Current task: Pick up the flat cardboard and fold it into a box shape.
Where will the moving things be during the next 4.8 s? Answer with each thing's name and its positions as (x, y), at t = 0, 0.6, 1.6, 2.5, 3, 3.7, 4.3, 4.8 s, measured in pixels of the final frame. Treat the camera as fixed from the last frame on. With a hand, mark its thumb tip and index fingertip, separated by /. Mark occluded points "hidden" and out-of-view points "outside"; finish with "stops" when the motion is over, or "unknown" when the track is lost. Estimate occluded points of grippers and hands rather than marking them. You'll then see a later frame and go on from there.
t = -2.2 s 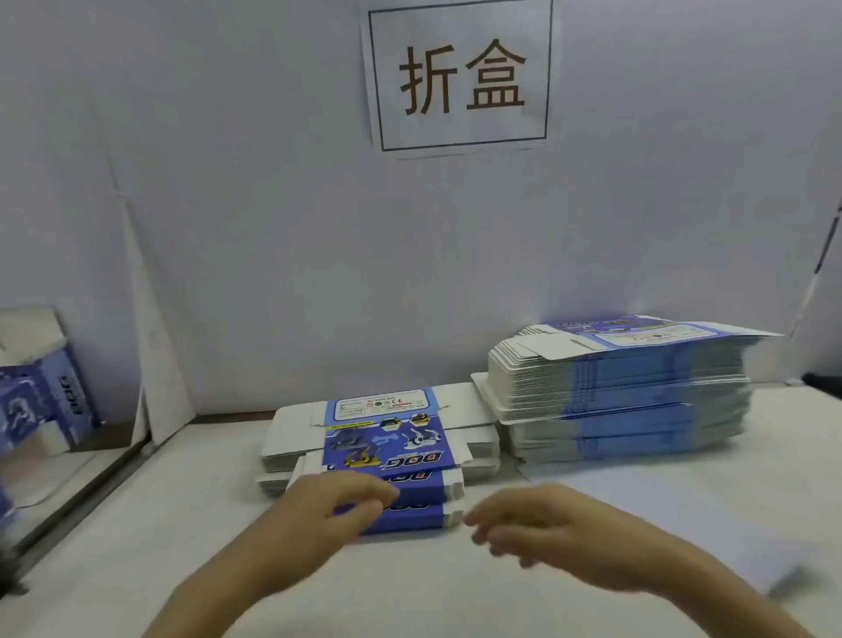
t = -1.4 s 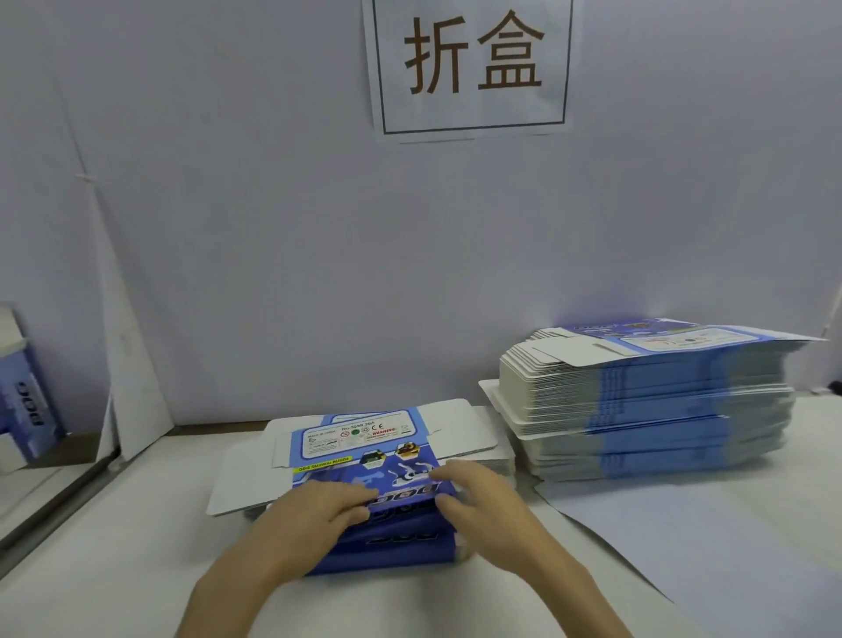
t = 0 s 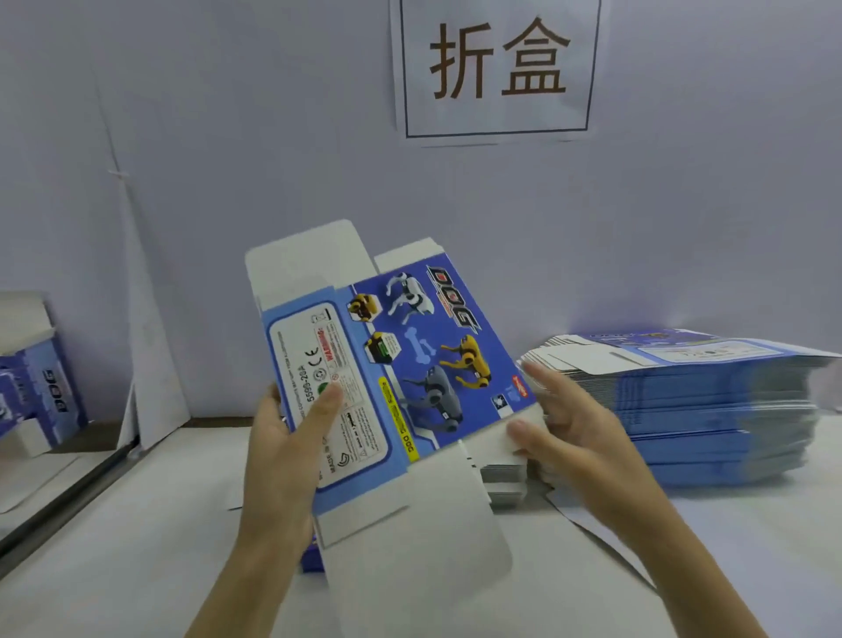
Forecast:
blue robot dog toy box: (392, 381) (418, 374) (451, 447) (443, 440) (399, 379) (453, 380) (487, 353) (531, 434)
left hand: (341, 385)/(318, 365) (428, 479)/(341, 359) (392, 436)/(397, 424) (381, 423)/(391, 415) (333, 394)/(369, 384) (425, 445)/(321, 361) (477, 488)/(355, 318) (490, 479)/(413, 343)
right hand: (505, 420)/(512, 360) (520, 424)/(503, 355) (519, 414)/(503, 402) (514, 414)/(501, 391) (455, 556)/(456, 442) (563, 385)/(542, 376) (698, 334)/(643, 298) (587, 390)/(582, 352)

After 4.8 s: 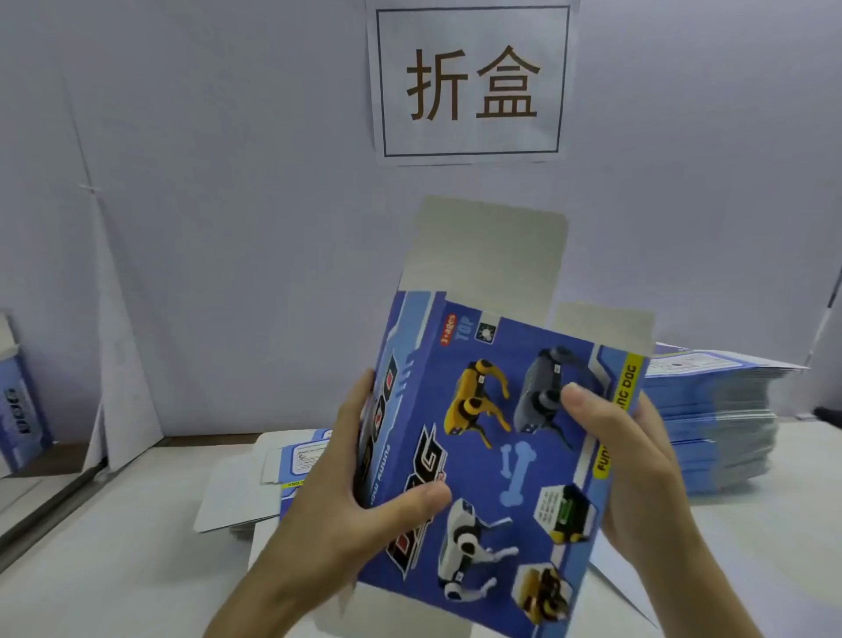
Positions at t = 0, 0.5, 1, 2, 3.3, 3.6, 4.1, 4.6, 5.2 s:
blue robot dog toy box: (493, 454) (440, 511) (448, 518) (444, 515) (446, 526) (450, 525) (424, 425) (443, 456) (458, 465)
left hand: (458, 498)/(385, 363) (406, 491)/(350, 344) (404, 470)/(356, 344) (392, 475)/(348, 342) (382, 479)/(355, 495) (385, 475)/(387, 444) (495, 553)/(375, 320) (451, 483)/(426, 349) (516, 597)/(438, 353)
right hand: (551, 407)/(545, 370) (497, 436)/(501, 335) (513, 435)/(488, 403) (515, 437)/(502, 406) (507, 466)/(515, 438) (511, 455)/(525, 430) (562, 379)/(620, 331) (648, 345)/(632, 337) (638, 360)/(627, 311)

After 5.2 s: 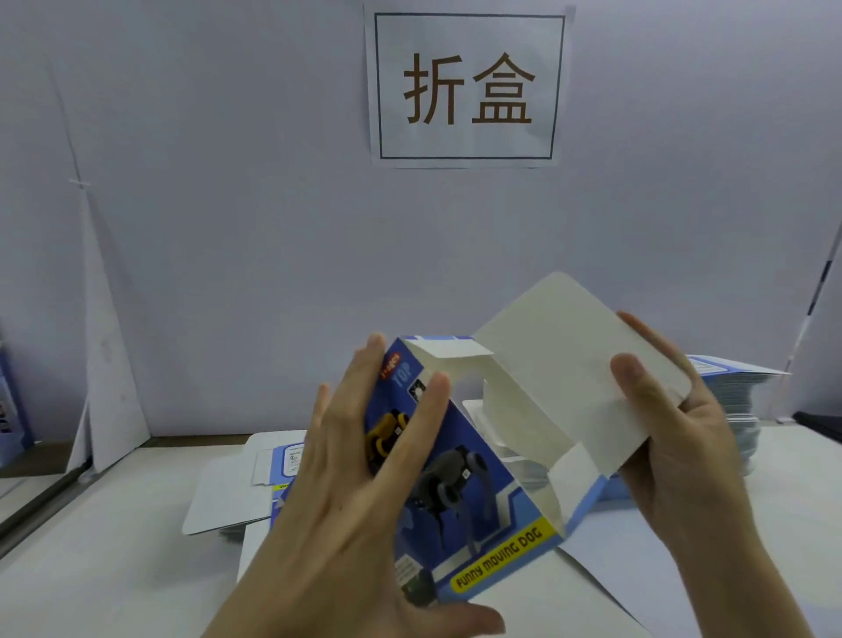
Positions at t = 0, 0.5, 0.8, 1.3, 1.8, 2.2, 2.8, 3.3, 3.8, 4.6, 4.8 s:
blue robot dog toy box: (454, 467) (434, 481) (410, 482) (403, 488) (386, 482) (381, 486) (415, 532) (419, 535) (362, 492) (415, 449) (418, 448)
left hand: (511, 597)/(437, 356) (491, 605)/(466, 405) (449, 591)/(442, 422) (455, 587)/(445, 429) (461, 572)/(436, 410) (456, 545)/(409, 369) (350, 424)/(361, 411) (334, 427)/(348, 417) (238, 405)/(247, 409) (360, 425)/(341, 411) (353, 421)/(345, 413)
right hand: (630, 365)/(620, 317) (608, 358)/(536, 358) (499, 408)/(472, 413) (506, 398)/(469, 414) (454, 425)/(424, 388) (449, 469)/(433, 394) (482, 431)/(467, 403) (488, 434)/(466, 412) (448, 501)/(414, 416) (468, 429)/(473, 434) (475, 427)/(480, 431)

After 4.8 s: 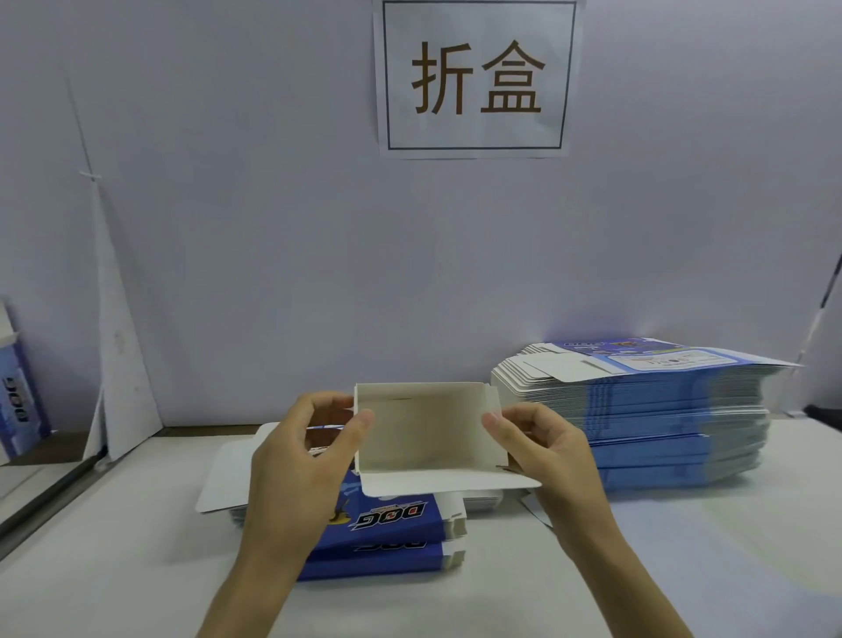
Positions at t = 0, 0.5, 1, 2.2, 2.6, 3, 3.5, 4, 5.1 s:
blue robot dog toy box: (428, 437) (429, 438) (460, 451) hidden (434, 450) (425, 447) (430, 449) (413, 448) (471, 501)
left hand: (364, 410)/(356, 402) (359, 408)/(354, 401) (401, 433)/(393, 417) unknown
right hand: (484, 416)/(489, 421) (504, 422)/(476, 425) (517, 423)/(489, 423) unknown

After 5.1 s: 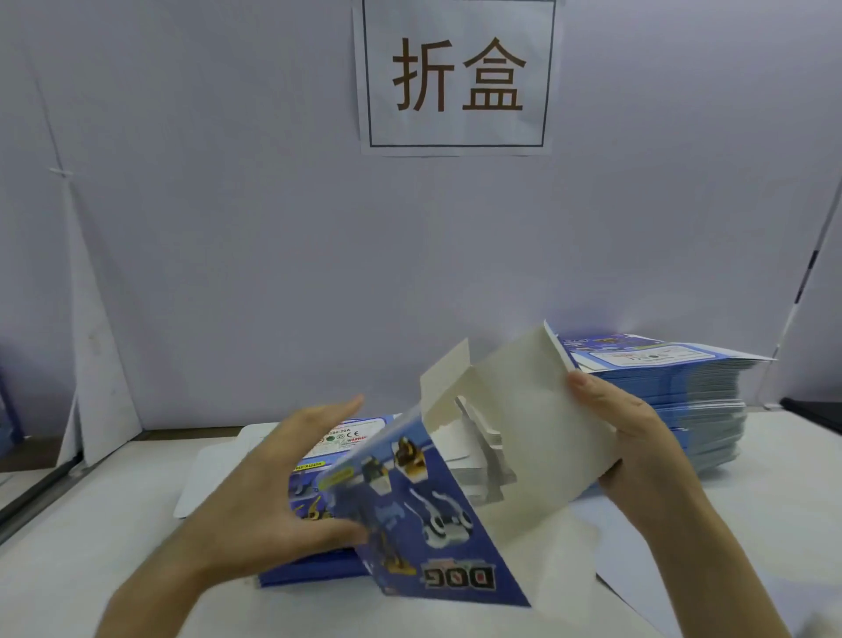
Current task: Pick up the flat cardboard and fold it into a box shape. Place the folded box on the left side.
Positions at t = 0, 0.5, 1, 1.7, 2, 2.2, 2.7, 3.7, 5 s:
blue robot dog toy box: (441, 500) (341, 469) outside outside stops
blue robot dog toy box: (335, 454) (335, 454) (335, 454) (326, 468) (323, 341) (310, 348) (362, 432) (326, 335) (389, 348)
blue robot dog toy box: hidden hidden hidden hidden (300, 356) (249, 357) (317, 465) (321, 514) (239, 507)
left hand: (368, 547)/(364, 397) (232, 533)/(277, 472) (14, 265)/(37, 264) (351, 489)/(372, 448) (272, 393)/(266, 385) (251, 387)/(230, 385) (312, 475)/(311, 461) (369, 441)/(326, 384) (361, 473)/(316, 377)
right hand: (564, 383)/(541, 380) (548, 404)/(509, 421) (461, 428)/(431, 462) (461, 472)/(447, 462) (449, 440)/(452, 410) (422, 451)/(436, 407) (453, 412)/(416, 417) (419, 448)/(407, 422) (472, 424)/(482, 359)

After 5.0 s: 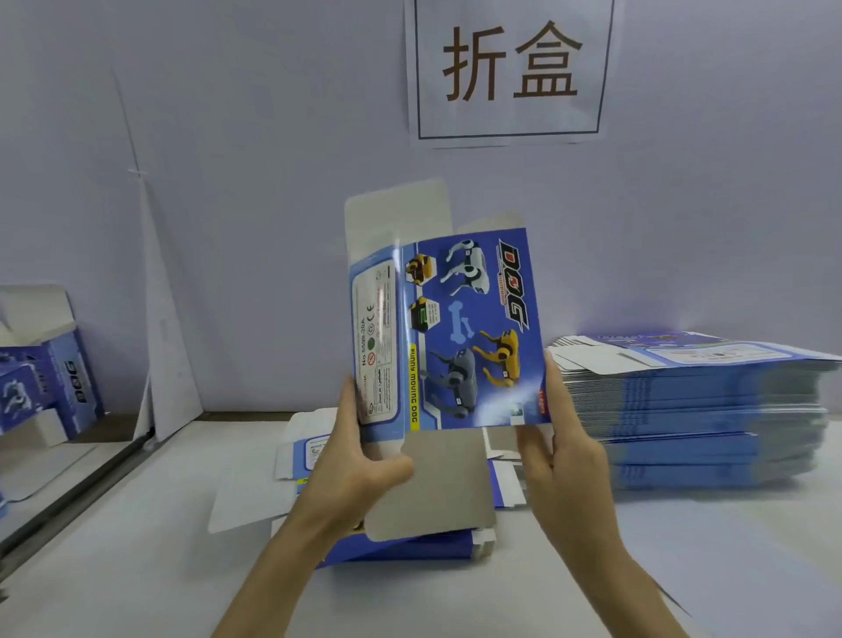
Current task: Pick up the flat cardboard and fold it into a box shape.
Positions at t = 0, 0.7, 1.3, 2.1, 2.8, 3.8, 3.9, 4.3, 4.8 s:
blue robot dog toy box: (447, 335) (451, 411) (448, 424) (451, 423) (459, 430) (469, 433) (464, 436) (474, 434) (440, 404)
left hand: (413, 459)/(368, 364) (415, 441)/(430, 464) (401, 433)/(410, 429) (404, 431)/(404, 426) (447, 424)/(425, 404) (438, 432)/(442, 416) (441, 431)/(441, 425) (437, 436)/(438, 407) (393, 402)/(396, 384)
right hand: (524, 416)/(537, 350) (510, 418)/(524, 396) (509, 414)/(500, 409) (523, 411)/(511, 405) (522, 422)/(503, 368) (494, 419)/(486, 393) (481, 417)/(502, 387) (510, 423)/(488, 393) (509, 448)/(486, 385)

